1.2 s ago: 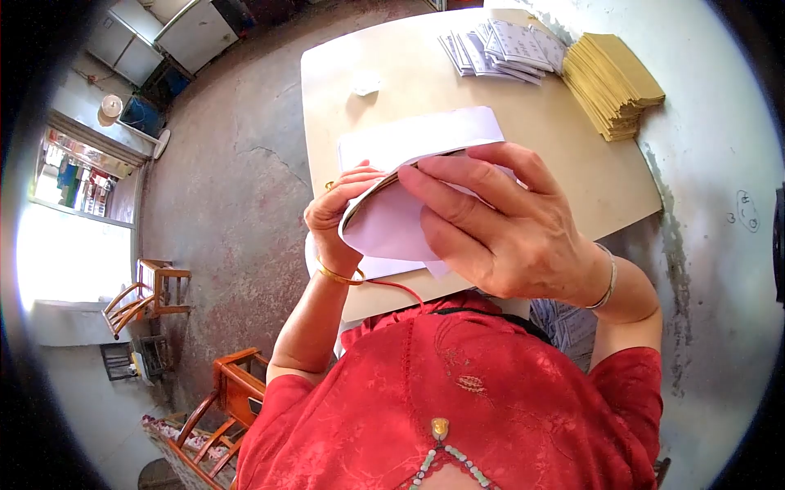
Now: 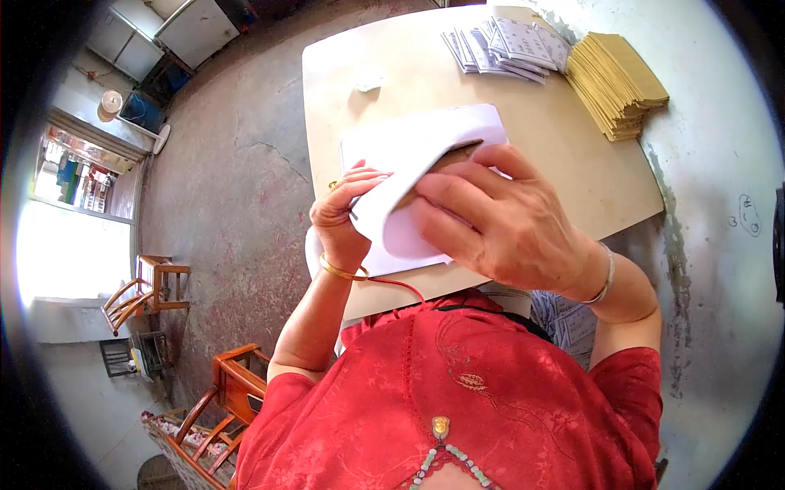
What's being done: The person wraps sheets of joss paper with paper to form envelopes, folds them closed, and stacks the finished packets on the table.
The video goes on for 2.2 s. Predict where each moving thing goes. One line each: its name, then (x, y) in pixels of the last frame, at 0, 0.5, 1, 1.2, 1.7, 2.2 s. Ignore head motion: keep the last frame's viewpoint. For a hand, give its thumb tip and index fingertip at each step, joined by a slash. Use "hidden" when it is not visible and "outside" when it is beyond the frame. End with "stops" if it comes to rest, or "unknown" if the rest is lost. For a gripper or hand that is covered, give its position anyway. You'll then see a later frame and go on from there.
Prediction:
white paper wrapper with joss paper inside: (411, 190) (422, 178) (418, 178) (413, 173) (417, 170) (413, 157)
left hand: (389, 193)/(385, 183) (399, 198)/(398, 189) (405, 202)/(400, 193) (409, 202)/(403, 193) (410, 204)/(406, 192) (408, 193)/(404, 184)
right hand: (441, 232)/(441, 213) (459, 202)/(452, 191) (457, 199)/(441, 191) (451, 189)/(450, 186) (454, 176)/(449, 172) (434, 186)/(433, 174)

